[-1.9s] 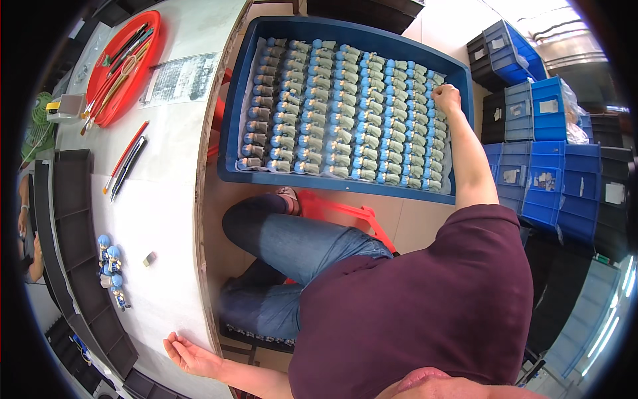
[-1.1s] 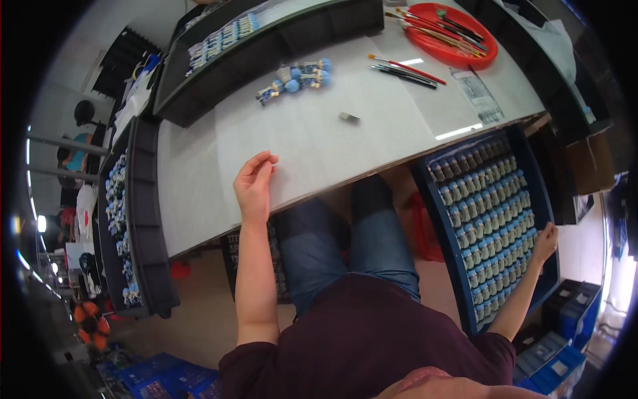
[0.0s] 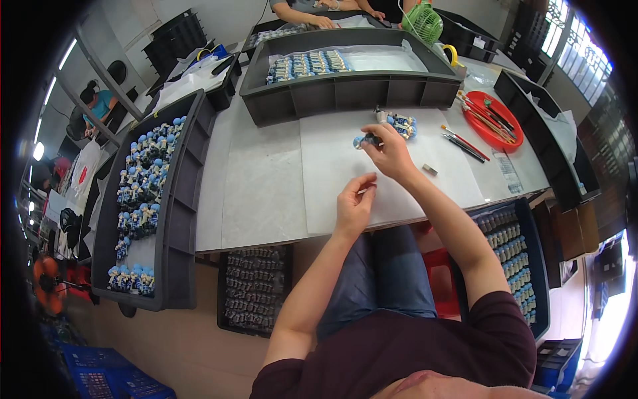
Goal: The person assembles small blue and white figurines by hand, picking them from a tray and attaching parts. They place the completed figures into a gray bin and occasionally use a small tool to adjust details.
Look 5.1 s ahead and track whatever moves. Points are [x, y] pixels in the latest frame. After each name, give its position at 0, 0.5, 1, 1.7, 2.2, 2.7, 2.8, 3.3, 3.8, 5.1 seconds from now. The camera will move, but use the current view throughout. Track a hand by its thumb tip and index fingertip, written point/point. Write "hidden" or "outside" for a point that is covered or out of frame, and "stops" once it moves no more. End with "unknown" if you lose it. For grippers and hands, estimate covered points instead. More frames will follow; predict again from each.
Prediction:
blue-haired figurine: [367, 141] [360, 187] [360, 189] [360, 187] [363, 188] [361, 188] [361, 188] [362, 185] [361, 189] [364, 191]
left hand: [372, 186]/[373, 174] [347, 170]/[355, 167] [346, 175]/[354, 169] [345, 174]/[353, 169] [348, 176]/[353, 170] [346, 175]/[353, 170] [346, 175]/[353, 170] [360, 186]/[355, 166] [367, 193]/[357, 168] [370, 195]/[362, 174]
right hand: [365, 145]/[365, 130] [366, 197]/[364, 186] [370, 199]/[365, 184] [370, 202]/[366, 183] [370, 203]/[367, 182] [369, 203]/[367, 182] [368, 204]/[367, 182] [369, 201]/[370, 177] [367, 205]/[368, 181] [370, 208]/[373, 180]

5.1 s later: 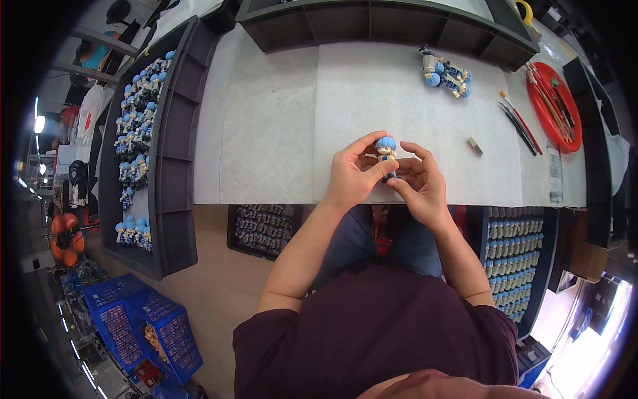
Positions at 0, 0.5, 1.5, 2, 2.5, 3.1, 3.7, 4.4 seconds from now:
left hand: [393, 165]/[388, 134] [387, 160]/[383, 139] [389, 163]/[388, 151] [391, 166]/[390, 152] [387, 165]/[383, 149] [376, 147]/[383, 127] [372, 144]/[378, 126] [374, 144]/[383, 128]
right hand: [390, 179]/[402, 144] [396, 171]/[404, 144] [398, 174]/[399, 150] [397, 176]/[400, 152] [398, 172]/[400, 148] [388, 182]/[394, 156] [389, 176]/[394, 151] [388, 176]/[399, 142]

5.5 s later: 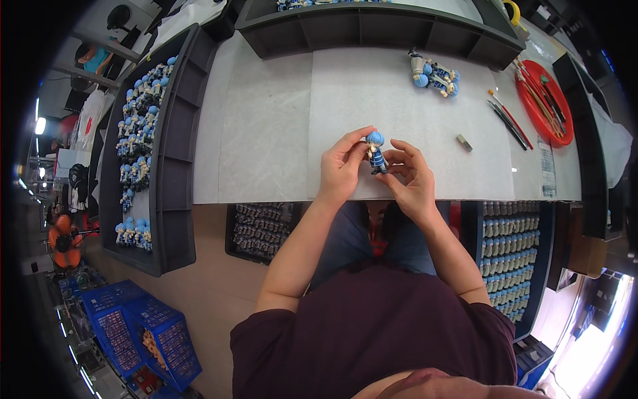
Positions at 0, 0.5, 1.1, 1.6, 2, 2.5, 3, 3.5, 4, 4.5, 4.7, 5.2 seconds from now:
right hand: [381, 175]/[392, 140] [384, 173]/[392, 142] [383, 173]/[390, 143] [389, 169]/[392, 144] [384, 170]/[387, 148] [380, 173]/[384, 151] stops

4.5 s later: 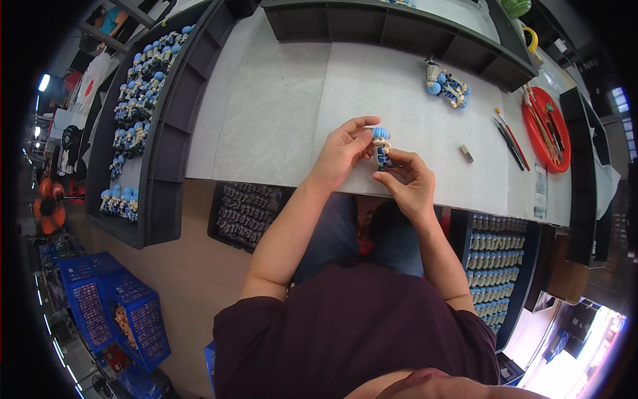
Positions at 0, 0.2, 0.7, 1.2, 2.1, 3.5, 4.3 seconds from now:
blue-haired figurine: [382, 147] [383, 147] [383, 147] [385, 148] [386, 148] [378, 159] [374, 149]
left hand: [370, 130]/[381, 122] [371, 130]/[381, 124] [370, 131]/[381, 127] [371, 131]/[384, 128] [374, 136]/[384, 128] [376, 150]/[382, 139] [367, 134]/[377, 126]
right hand: [377, 174]/[387, 153] [377, 175]/[387, 153] [378, 173]/[390, 153] [378, 173]/[391, 153] [379, 172]/[392, 152] [387, 166]/[394, 157] [376, 169]/[392, 148]

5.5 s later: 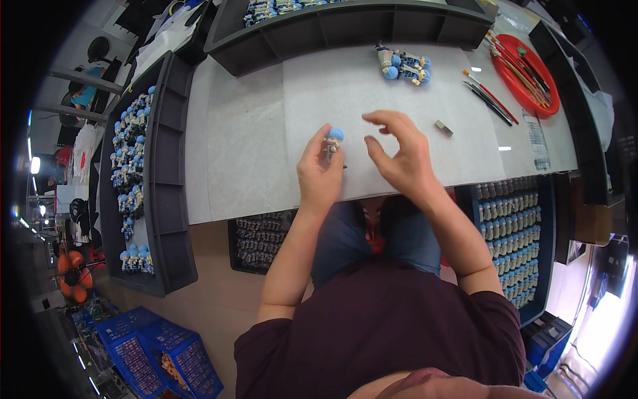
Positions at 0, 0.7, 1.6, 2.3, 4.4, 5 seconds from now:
blue-haired figurine: [333, 145] [313, 140] stops
blue-haired figurine: [415, 73] [392, 87] [384, 155] [384, 155] [467, 213] [504, 231]
left hand: [338, 148]/[327, 125] [318, 141]/[299, 124] [369, 139]/[380, 126] [368, 137]/[379, 127] [437, 200]/[457, 188] [471, 209]/[484, 195]
right hand: [372, 136]/[370, 115] [387, 95]/[389, 78] [399, 167]/[395, 152] [390, 178]/[395, 154] [454, 216]/[468, 213] [488, 231]/[503, 221]

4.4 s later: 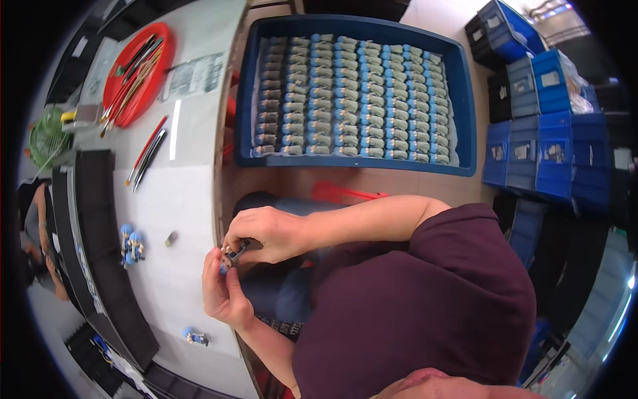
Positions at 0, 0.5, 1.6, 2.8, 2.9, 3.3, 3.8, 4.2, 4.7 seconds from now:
blue-haired figurine: [233, 257] [254, 205] [456, 145] [449, 69] [446, 66] [451, 61] [445, 67] [446, 59] [438, 56]
left hand: [228, 271]/[212, 258] [232, 245]/[217, 226] unknown
right hand: [242, 262]/[237, 248] [264, 215]/[252, 190] [455, 146]/[461, 144] [449, 71]/[450, 68] [445, 68]/[446, 66] [451, 62]/[455, 61] [443, 69]/[449, 65] [442, 58]/[444, 59] [434, 56]/[439, 57]

